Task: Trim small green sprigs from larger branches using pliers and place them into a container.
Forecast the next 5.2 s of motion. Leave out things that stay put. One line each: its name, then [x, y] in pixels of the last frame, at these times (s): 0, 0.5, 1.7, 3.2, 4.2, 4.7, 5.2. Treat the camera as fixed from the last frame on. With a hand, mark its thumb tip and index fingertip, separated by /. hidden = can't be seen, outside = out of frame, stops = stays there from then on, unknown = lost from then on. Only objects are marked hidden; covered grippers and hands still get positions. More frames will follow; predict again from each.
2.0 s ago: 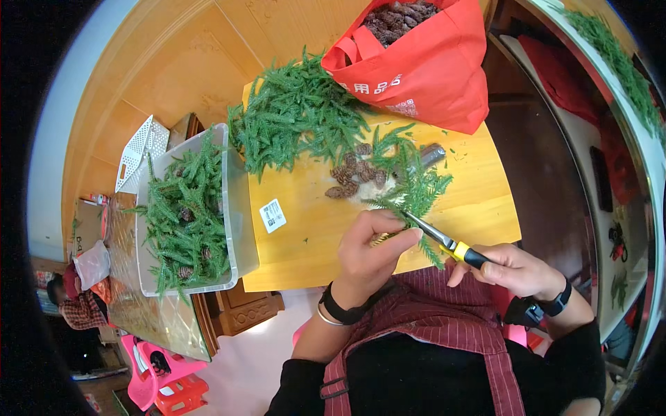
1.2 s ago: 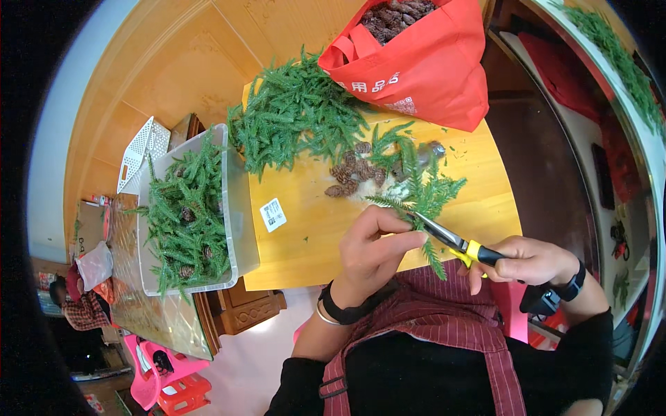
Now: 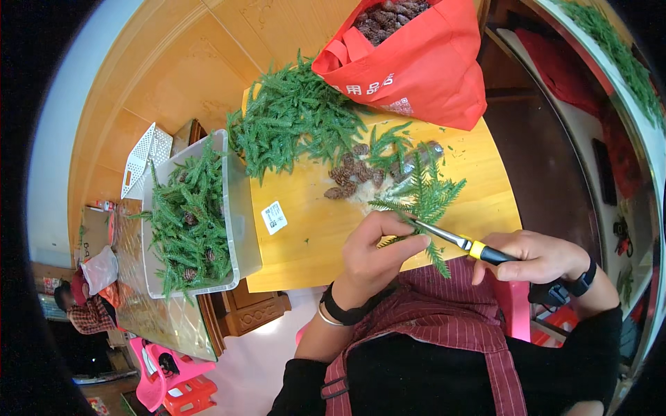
yellow and black needle-nose pliers: [470, 246] [473, 245] [469, 249] [483, 209] [484, 188] [488, 199] [490, 206]
green pine sprig ring: [423, 204] [424, 206] [423, 202] [426, 222] [426, 201] [434, 210] [435, 213]
left hand: [416, 245]/[426, 238] [418, 245]/[427, 239] [413, 228]/[416, 226] [405, 221]/[398, 208] [415, 211]/[401, 190] [394, 221]/[411, 207] [407, 230]/[426, 211]
right hand: [494, 276]/[484, 282] [495, 280]/[509, 269] [508, 260]/[486, 291] [509, 246]/[530, 216] [504, 231]/[530, 207] [512, 241]/[535, 216] [516, 241]/[543, 224]

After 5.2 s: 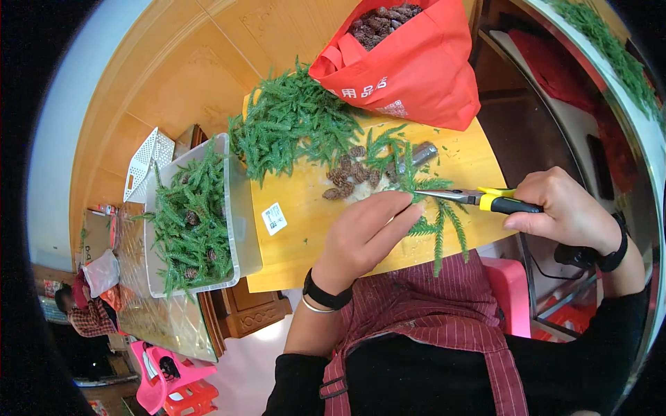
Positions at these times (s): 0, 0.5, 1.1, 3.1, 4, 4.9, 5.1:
yellow and black needle-nose pliers: [481, 200] [479, 201] [491, 194] [469, 229] [460, 232] [460, 226] [463, 216]
green pine sprig ring: [427, 208] [421, 209] [418, 220] [420, 196] [420, 202] [417, 195] [426, 184]
left hand: [400, 225]/[417, 205] [401, 224]/[398, 209] [393, 224]/[389, 210] [402, 226]/[413, 216] [410, 231]/[418, 227] [409, 229]/[420, 221] [415, 219]/[411, 196]
right hand: [507, 233]/[535, 216] [506, 245]/[530, 219] [532, 222]/[546, 204] [500, 238]/[484, 273] [489, 239]/[502, 276] [485, 248]/[481, 268] [483, 245]/[482, 261]

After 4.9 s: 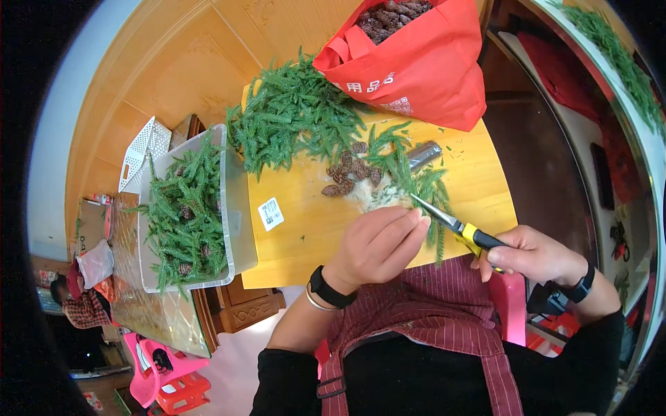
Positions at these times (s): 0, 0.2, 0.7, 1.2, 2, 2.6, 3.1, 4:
yellow and black needle-nose pliers: [464, 231] [468, 221] [466, 226] [467, 232] [469, 228] [475, 230] [476, 233] [481, 237]
green pine sprig ring: [423, 198] [430, 186] [439, 185] [436, 191] [439, 204] [443, 208] [446, 210] [448, 217]
left hand: [412, 232]/[424, 225] [419, 222]/[417, 199] [418, 206]/[410, 195] [415, 205]/[407, 200] [421, 208]/[412, 211] [425, 212]/[414, 215] [426, 215]/[417, 214] [425, 222]/[419, 213]
right hand: [489, 255]/[483, 275] [486, 252]/[483, 267] [487, 249]/[472, 265] [487, 259]/[473, 264] [497, 244]/[483, 272] [497, 258]/[502, 278] [500, 259]/[489, 276] [509, 261]/[501, 282]

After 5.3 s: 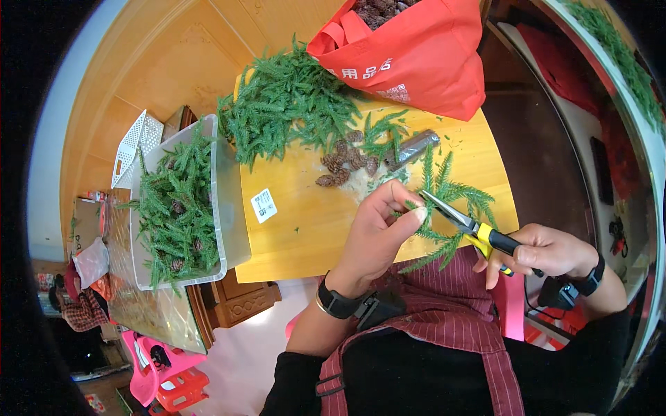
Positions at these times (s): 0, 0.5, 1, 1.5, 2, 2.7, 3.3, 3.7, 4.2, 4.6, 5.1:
yellow and black needle-nose pliers: [479, 232] [472, 226] [469, 225] [505, 193] [455, 159] [453, 165] [467, 156] [458, 154] [456, 157] [455, 156] [450, 152]
green pine sprig ring: [444, 209] [441, 204] [434, 200] [424, 196] [418, 198] [423, 222] [425, 222] [424, 226] [421, 222] [417, 218] [416, 219]
left hand: [421, 217]/[415, 207] [417, 212]/[413, 203] [414, 214]/[409, 205] [407, 211]/[401, 202] [411, 221]/[406, 206] [414, 230]/[407, 213] [418, 233]/[409, 219] [417, 236]/[406, 225] [414, 231]/[402, 220] [426, 236]/[410, 202] [412, 218]/[405, 200]
right hand: [513, 254]/[492, 278] [489, 268]/[504, 258] [492, 264]/[476, 265] [489, 262]/[516, 251] [439, 218]/[463, 218] [442, 228]/[451, 220] [447, 222]/[476, 222] [441, 221]/[470, 221] [442, 223]/[470, 222] [437, 220]/[464, 220] [434, 216]/[463, 216]

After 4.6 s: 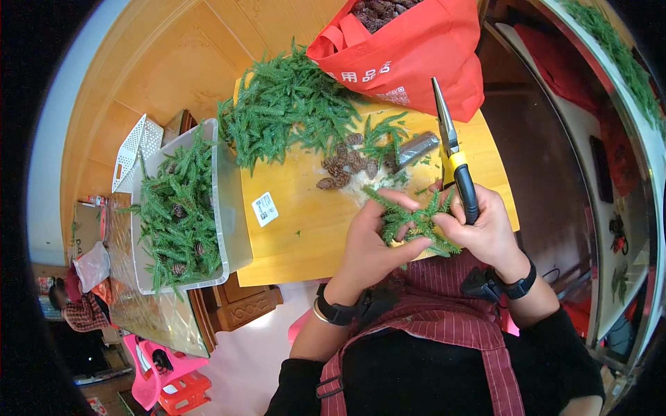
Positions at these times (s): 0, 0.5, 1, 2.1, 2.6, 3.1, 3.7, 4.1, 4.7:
yellow and black needle-nose pliers: [454, 158] [449, 155] [440, 158] [468, 166] stops
green pine sprig ring: [417, 220] [416, 221] [416, 224] [358, 204] [362, 224] stops
left hand: [426, 238]/[410, 204] [413, 220]/[405, 202] [415, 210]/[410, 209] [349, 208]/[324, 188] [285, 207]/[294, 209] [290, 202]/[297, 204] [298, 200]/[298, 196] [323, 188]/[320, 176] [333, 194]/[331, 179]
right hand: [437, 221]/[464, 221] [434, 217]/[462, 217] [438, 215]/[458, 211] [488, 192]/[491, 183] unknown

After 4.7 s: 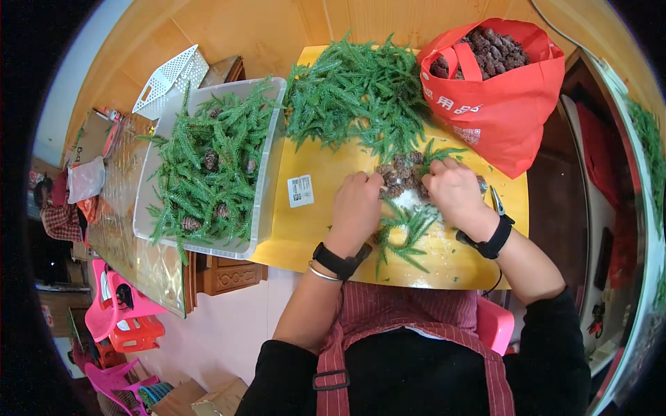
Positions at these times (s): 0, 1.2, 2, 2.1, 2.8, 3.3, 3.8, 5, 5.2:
small brown pine cone: hidden [414, 212] [415, 223] [418, 225] [420, 222] [435, 220] [445, 232] [446, 241] [444, 240]
thin wire piece: hidden [441, 213] [467, 217] [468, 221] [455, 222] [462, 227] [460, 233] stops
left hand: [374, 199]/[378, 184] [428, 235]/[415, 199] [432, 223]/[434, 211] [436, 228]/[437, 217] [434, 225]/[437, 213] [441, 231]/[443, 204] [456, 251]/[442, 211] [437, 238]/[447, 221] [435, 236]/[445, 222]
right hand: [435, 190]/[437, 186] [470, 211]/[477, 209] [512, 208]/[513, 209] [515, 211]/[516, 213] [479, 233]/[468, 215] [481, 226]/[476, 219] [467, 239]/[464, 229] [463, 240]/[469, 235] [462, 243]/[471, 238]

